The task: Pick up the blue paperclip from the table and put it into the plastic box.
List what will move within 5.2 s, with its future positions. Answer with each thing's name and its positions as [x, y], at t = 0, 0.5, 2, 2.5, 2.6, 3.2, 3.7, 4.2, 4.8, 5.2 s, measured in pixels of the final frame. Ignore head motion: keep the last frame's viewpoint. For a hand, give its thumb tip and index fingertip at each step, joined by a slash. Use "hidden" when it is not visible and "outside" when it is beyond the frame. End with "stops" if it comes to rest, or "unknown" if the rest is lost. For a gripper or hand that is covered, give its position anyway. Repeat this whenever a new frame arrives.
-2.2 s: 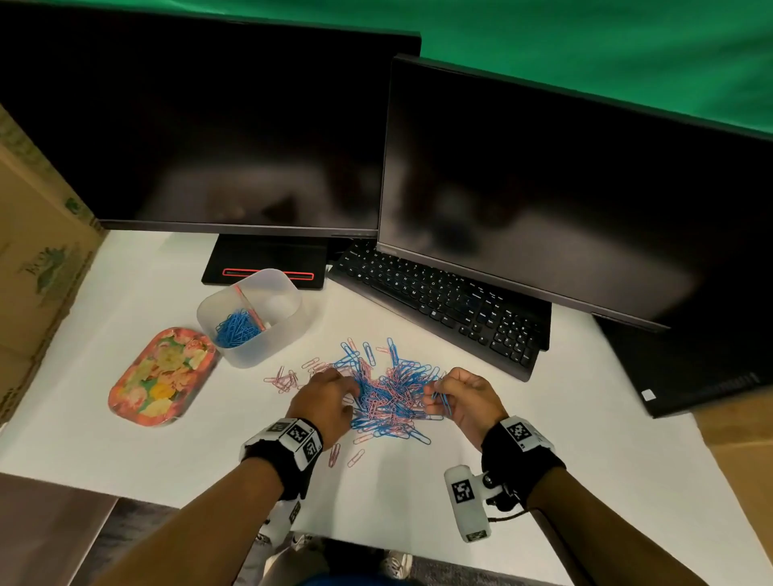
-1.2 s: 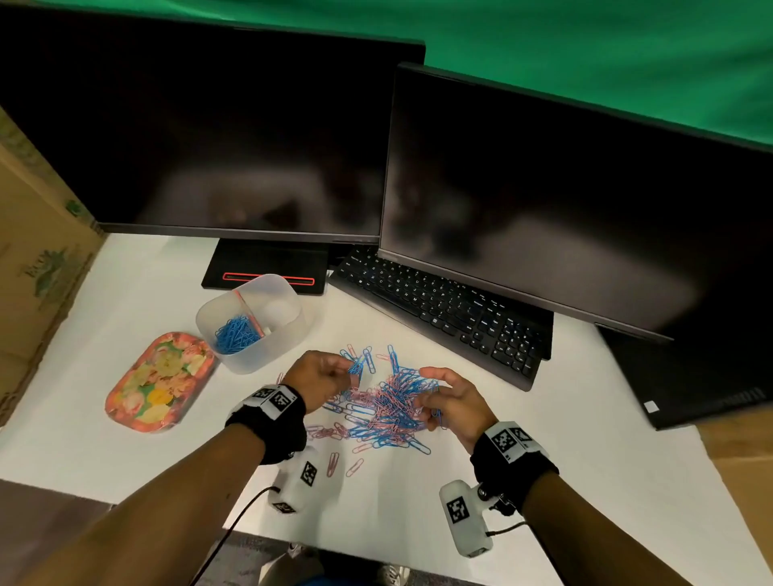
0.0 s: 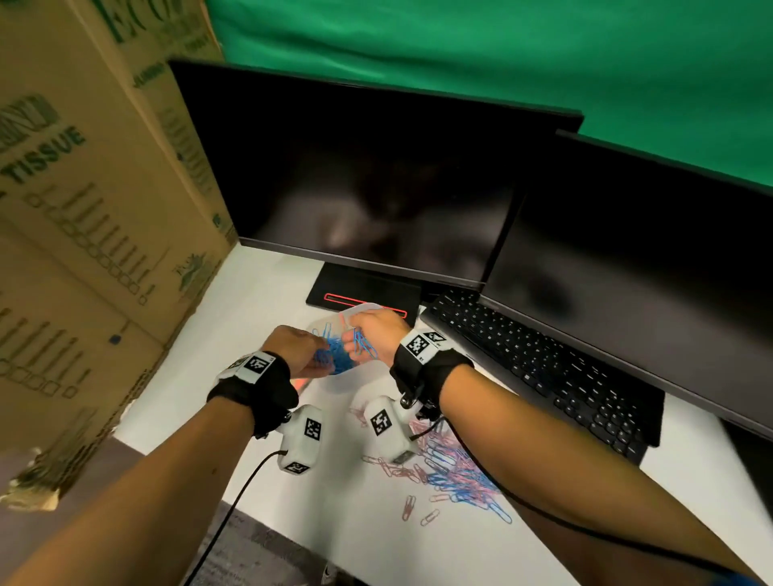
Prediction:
bunch of blue paperclips: hidden hidden hidden hidden [414, 405] [422, 406] hidden hidden [392, 392] [384, 407]
left hand: [327, 348]/[327, 352] [307, 348]/[321, 349] [402, 462]/[407, 444] [396, 417]/[414, 395] [402, 413]/[417, 393] [420, 375]/[437, 397] [424, 386]/[412, 393] [420, 396]/[418, 392] [390, 391]/[406, 383] [397, 379]/[392, 395]
right hand: [350, 325]/[351, 329] [446, 361]/[435, 360] [438, 415]/[430, 407] [449, 412]/[452, 412] [450, 411]/[451, 409] [424, 413]/[424, 404] [450, 385]/[433, 373] [447, 392]/[431, 383] [447, 391]/[433, 387] [451, 404]/[439, 390]

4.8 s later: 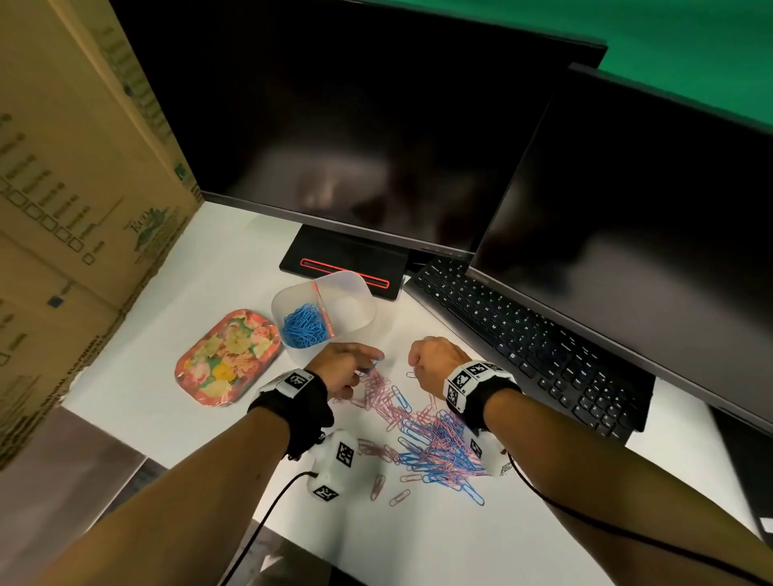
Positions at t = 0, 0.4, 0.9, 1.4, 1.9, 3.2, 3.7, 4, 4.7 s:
bunch of blue paperclips: [366, 367] [356, 384] [359, 387] hidden hidden [319, 370] [292, 317] hidden hidden
left hand: [364, 366]/[382, 358] [372, 354]/[365, 372] [371, 367]/[362, 380] [366, 364]/[364, 386] [370, 371]/[363, 393] [327, 327]/[335, 347] [278, 271]/[293, 294] [282, 284]/[294, 293] [409, 445]/[416, 430]
right hand: [426, 367]/[412, 363] [429, 382]/[418, 366] [439, 368]/[423, 363] [422, 386]/[436, 389] [427, 390]/[422, 395] [412, 375]/[410, 371] [311, 302]/[313, 305] [340, 297]/[323, 302] [478, 471]/[470, 471]

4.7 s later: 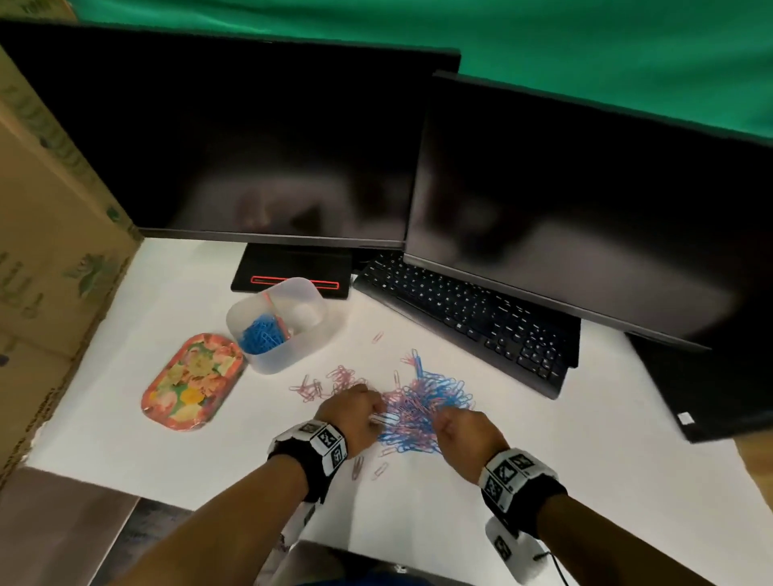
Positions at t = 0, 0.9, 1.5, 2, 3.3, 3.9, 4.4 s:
left hand: [379, 422]/[384, 409] [354, 400]/[371, 387] [352, 393]/[350, 398] [362, 397]/[363, 402] [345, 371]/[364, 378] [368, 392]/[377, 392] [367, 399]/[373, 399]
right hand: [444, 430]/[437, 432] [436, 430]/[429, 429] [386, 425]/[383, 412] [407, 397]/[406, 399] [391, 422]/[375, 417] [412, 404]/[407, 405] [405, 395]/[400, 396]

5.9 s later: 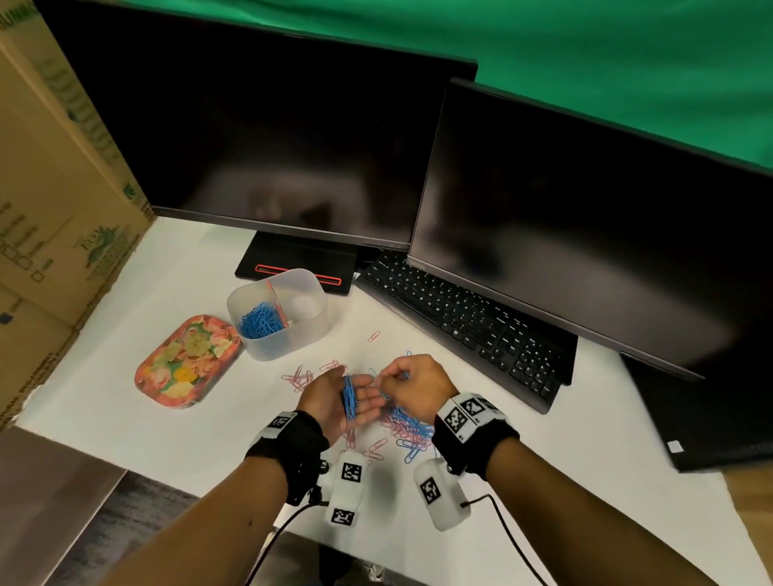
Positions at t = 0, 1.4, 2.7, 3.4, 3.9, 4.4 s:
bunch of blue paperclips: hidden hidden [426, 390] [423, 372] stops
left hand: [344, 367]/[375, 383] [405, 423]/[419, 396] [397, 414]/[409, 396] [413, 368]/[416, 364] [410, 362]/[411, 358] [413, 362]/[413, 356]
right hand: [382, 382]/[378, 384] [461, 416]/[433, 370] [429, 387]/[423, 375] [420, 386]/[426, 381] [418, 378]/[420, 373] [419, 379]/[424, 386]

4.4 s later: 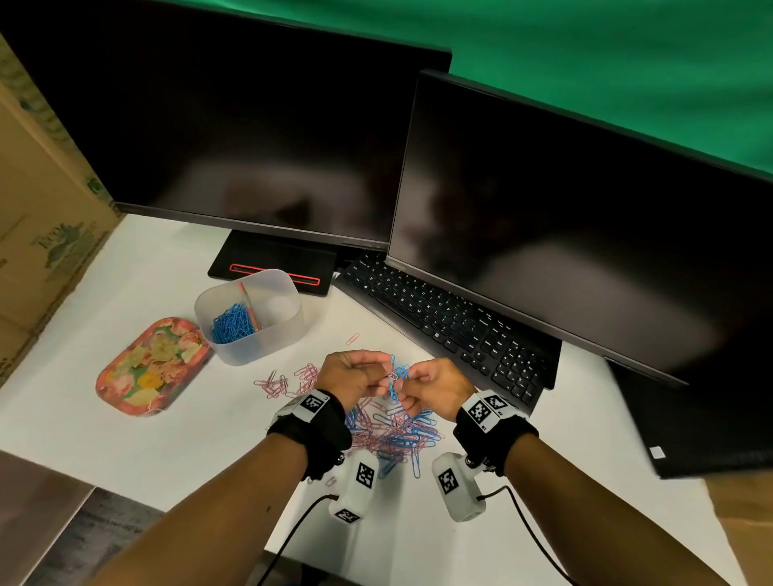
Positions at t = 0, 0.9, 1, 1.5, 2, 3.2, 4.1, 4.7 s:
bunch of blue paperclips: hidden hidden hidden [350, 403] hidden [294, 396] [314, 395] [328, 394]
bunch of blue paperclips: [397, 376] [391, 366] [390, 366] hidden hidden hidden [379, 383] [376, 382]
left hand: [389, 367]/[389, 362] [379, 381]/[371, 353] [377, 381]/[370, 355] [329, 363]/[338, 380] [330, 399]/[345, 393] [305, 375]/[314, 381] [350, 408]/[356, 411] [329, 386]/[346, 381]
right hand: [395, 385]/[400, 392] [383, 376]/[386, 390] [383, 376]/[386, 390] [406, 362]/[393, 360] [405, 366]/[403, 372] [357, 397]/[359, 403] [380, 389]/[378, 378] [377, 380]/[372, 368]

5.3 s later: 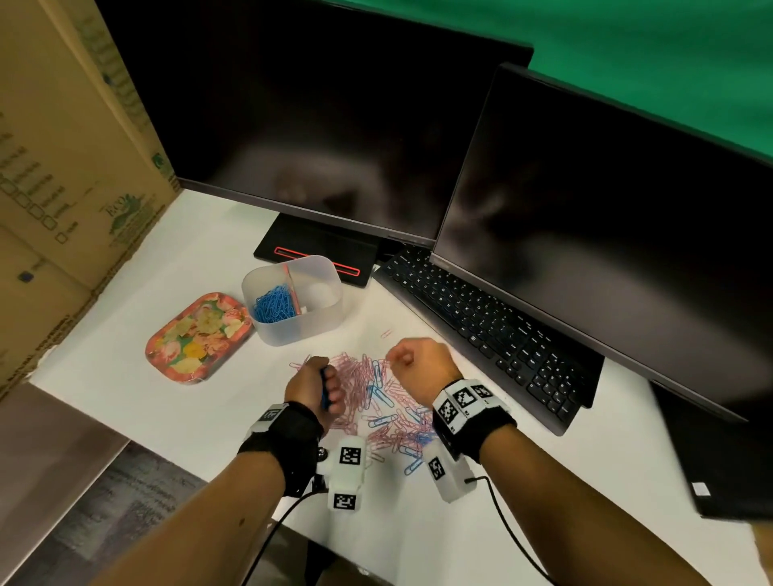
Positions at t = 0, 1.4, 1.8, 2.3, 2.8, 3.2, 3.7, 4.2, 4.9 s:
bunch of blue paperclips: [324, 389] hidden hidden hidden [329, 360] [288, 328] [254, 299] hidden hidden
bunch of blue paperclips: hidden [408, 388] hidden hidden hidden [338, 320] hidden hidden hidden
left hand: [329, 363]/[325, 376] [356, 392]/[358, 387] [367, 385]/[369, 389] [360, 376]/[357, 377] [353, 363]/[346, 368] [316, 335]/[308, 338] [252, 297]/[240, 306] [241, 303]/[217, 307] [273, 305]/[258, 311]
right hand: [400, 361]/[387, 363] [408, 377]/[400, 375] [382, 391]/[376, 388] [394, 387]/[389, 388] [402, 377]/[396, 383] [345, 328]/[345, 331] [282, 283]/[286, 286] [271, 280]/[275, 291] [267, 294]/[269, 299]

